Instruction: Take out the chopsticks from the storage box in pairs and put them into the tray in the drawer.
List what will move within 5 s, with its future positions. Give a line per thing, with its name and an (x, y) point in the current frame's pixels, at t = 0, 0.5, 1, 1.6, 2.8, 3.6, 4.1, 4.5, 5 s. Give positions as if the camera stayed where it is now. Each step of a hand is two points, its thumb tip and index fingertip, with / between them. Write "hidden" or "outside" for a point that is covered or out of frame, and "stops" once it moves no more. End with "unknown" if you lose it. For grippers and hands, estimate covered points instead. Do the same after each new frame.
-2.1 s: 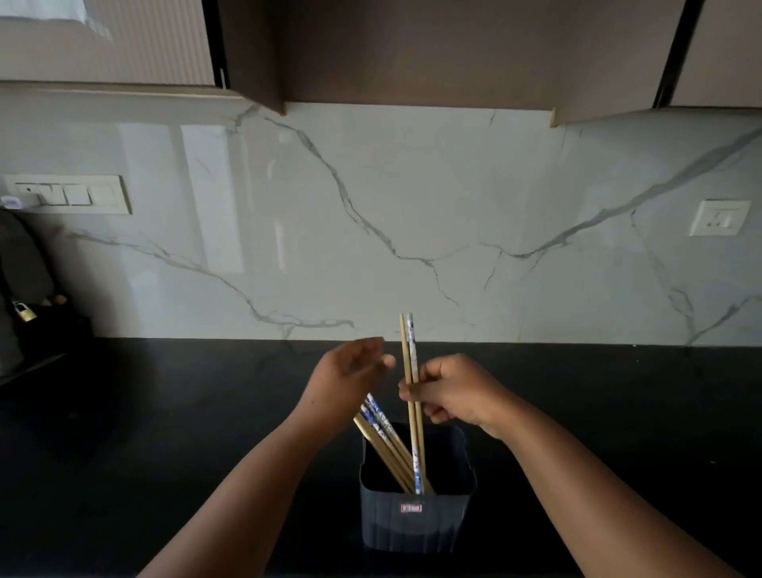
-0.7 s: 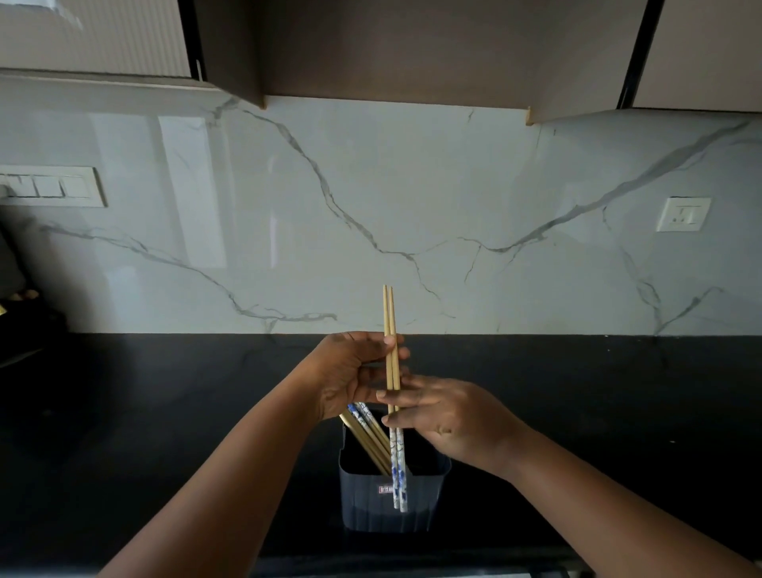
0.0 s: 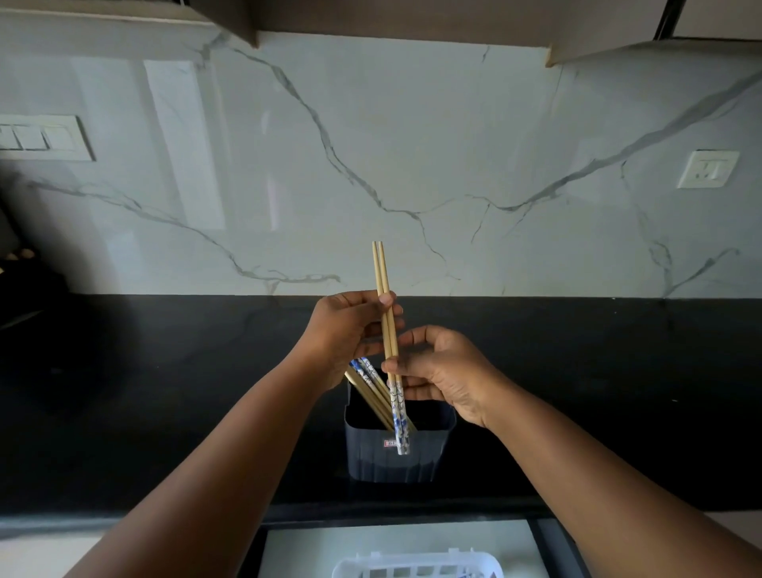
pair of wooden chopsticks with blue-white ends: (391, 348) (411, 541) outside outside outside (397, 563) hidden hidden hidden
left hand: (388, 299)/(395, 303) (311, 357)/(285, 335) (319, 440)/(289, 410) (319, 439)/(289, 409) (319, 439)/(290, 409) (318, 440)/(289, 409) (317, 449)/(289, 413) stops
right hand: (382, 369)/(391, 349) (432, 555)/(418, 547) outside outside outside (371, 438)/(365, 428) (364, 398)/(377, 387) (369, 397)/(376, 395) (371, 397)/(376, 400)

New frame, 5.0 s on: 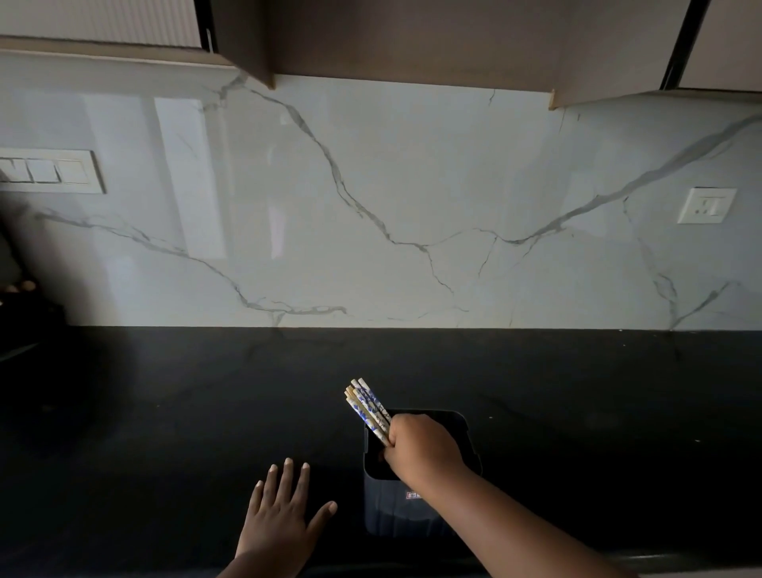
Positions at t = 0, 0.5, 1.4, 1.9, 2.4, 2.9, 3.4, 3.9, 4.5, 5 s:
pair of wooden chopsticks with blue-white ends: (383, 434) (383, 429) (415, 384) (407, 386) (407, 400) (418, 409) outside outside outside outside
left hand: (331, 499)/(301, 457) (332, 498)/(302, 457) (425, 333)/(434, 331) (392, 325)/(405, 318) (398, 339)/(409, 333) (405, 351)/(413, 345) (335, 452)/(322, 463) (327, 504)/(300, 463) stops
right hand: (389, 443)/(395, 447) (387, 437)/(391, 431) (403, 362)/(407, 361) (426, 401)/(405, 395) (423, 418)/(401, 417) (408, 442)/(410, 433) outside outside outside outside

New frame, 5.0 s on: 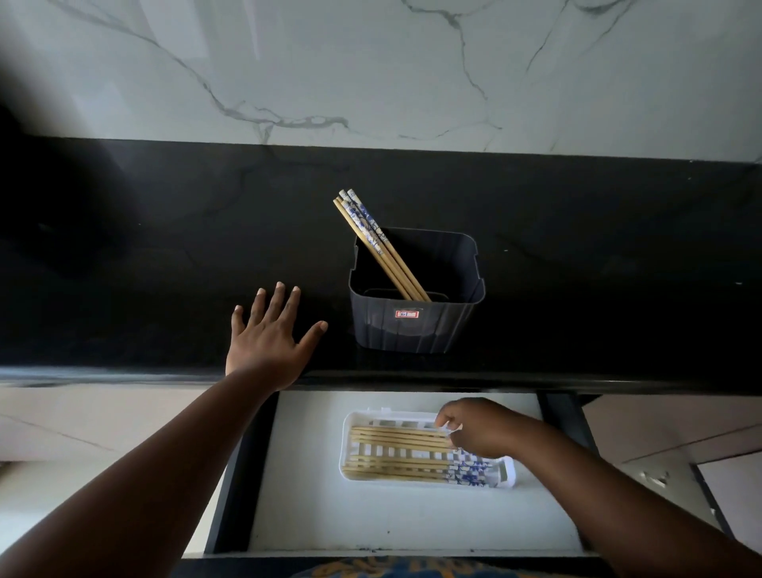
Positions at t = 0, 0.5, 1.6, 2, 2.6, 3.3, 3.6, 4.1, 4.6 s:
pair of wooden chopsticks with blue-white ends: hidden hidden (393, 234) (409, 155) (388, 115) (385, 182) (387, 186) (391, 209) (391, 207)
left hand: (320, 321)/(293, 284) (320, 322)/(294, 285) (319, 324)/(291, 286) (365, 126)/(354, 108) (371, 60)/(394, 86) (383, 94)/(390, 105) (390, 98)/(392, 111) (383, 124)/(390, 131) (383, 120)/(390, 128)
right hand: (450, 437)/(434, 422) (396, 255)/(394, 261) (390, 235)/(413, 247) (391, 134)/(401, 142) (419, 101)/(384, 79) (437, 201)/(392, 188) (388, 187)/(396, 183) (377, 216)/(389, 209) (383, 221)/(391, 215)

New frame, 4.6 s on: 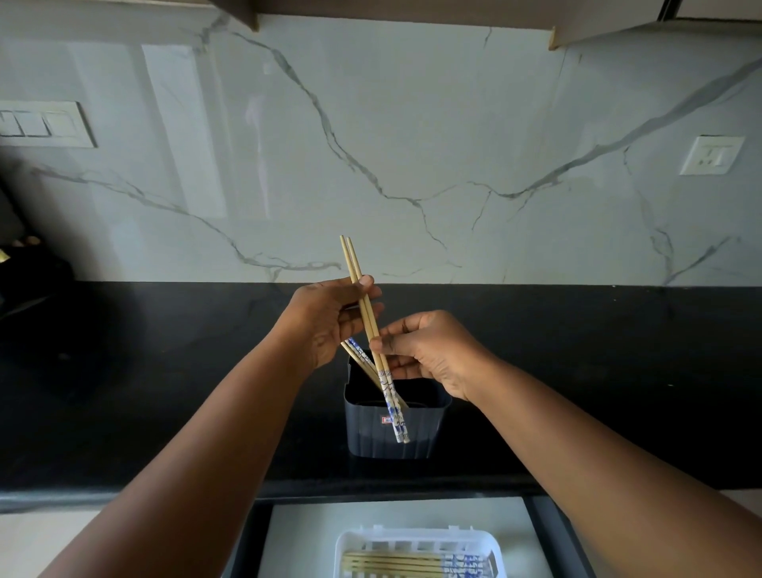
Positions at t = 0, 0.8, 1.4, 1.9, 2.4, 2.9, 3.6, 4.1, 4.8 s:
pair of wooden chopsticks with blue-white ends: (374, 340) (384, 386) (398, 546) (402, 553) (403, 549) (408, 557) stops
left hand: (368, 283)/(373, 286) (351, 303)/(349, 342) (335, 431)/(311, 395) stops
right hand: (370, 347)/(375, 342) (380, 400)/(385, 401) (430, 558)/(437, 565) (439, 566)/(440, 573) (435, 565)/(434, 570) (442, 542)/(425, 544) (386, 379)/(385, 383) (374, 377)/(375, 371) (369, 383)/(383, 371)

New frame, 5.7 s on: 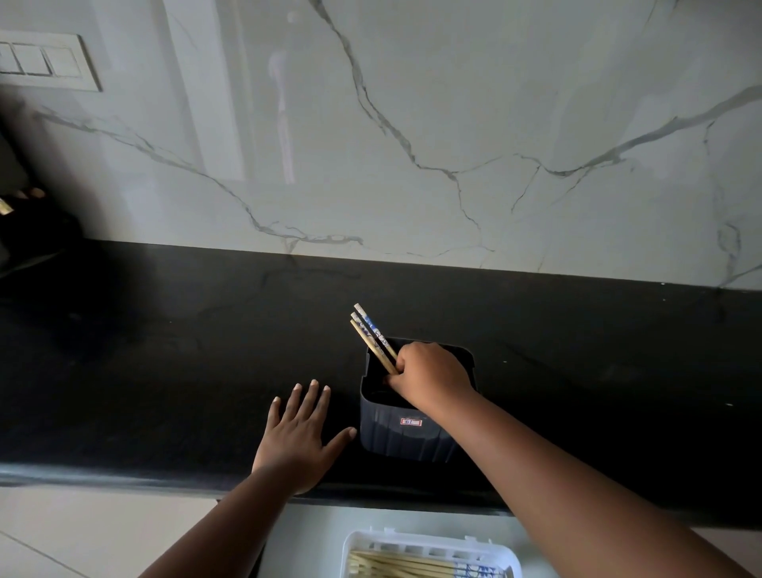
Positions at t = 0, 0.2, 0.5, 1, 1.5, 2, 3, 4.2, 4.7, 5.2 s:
pair of wooden chopsticks with blue-white ends: (391, 361) (392, 364) (412, 320) (403, 316) (406, 335) (413, 324) (401, 309) (404, 316) (413, 420) (421, 549)
left hand: (349, 425)/(323, 380) (349, 426)/(322, 380) (349, 427)/(321, 385) (423, 231)/(427, 249) (413, 263)/(395, 243) (383, 288)/(395, 256) (406, 338)/(395, 350) (411, 360)/(406, 351) (323, 330)/(312, 357) (312, 417)/(280, 377)
right hand: (388, 373)/(401, 375) (390, 370)/(409, 381) (399, 315)/(420, 332) (390, 289)/(393, 294) (397, 302)/(405, 309) (408, 289)/(413, 299) (394, 289)/(396, 292) (391, 298)/(394, 303) (394, 424)/(402, 412) (417, 557)/(421, 555)

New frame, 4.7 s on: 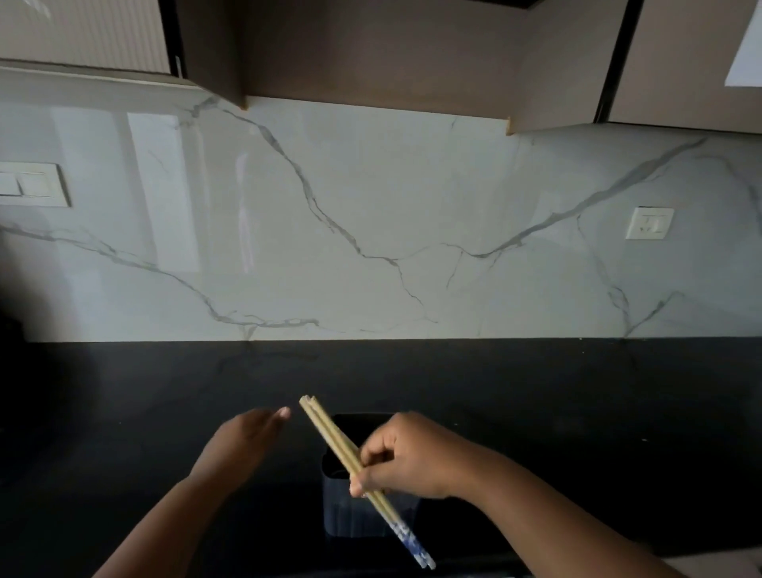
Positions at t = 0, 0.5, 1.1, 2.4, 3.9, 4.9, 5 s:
pair of wooden chopsticks with blue-white ends: (364, 479) outside outside outside hidden hidden hidden
single wooden chopstick with blue-white end: (350, 448) (350, 448) (350, 448) (350, 448) outside outside outside
left hand: (283, 411)/(273, 439) (273, 505)/(239, 467) stops
right hand: (349, 488)/(356, 477) outside outside (352, 415)/(349, 423) outside outside outside

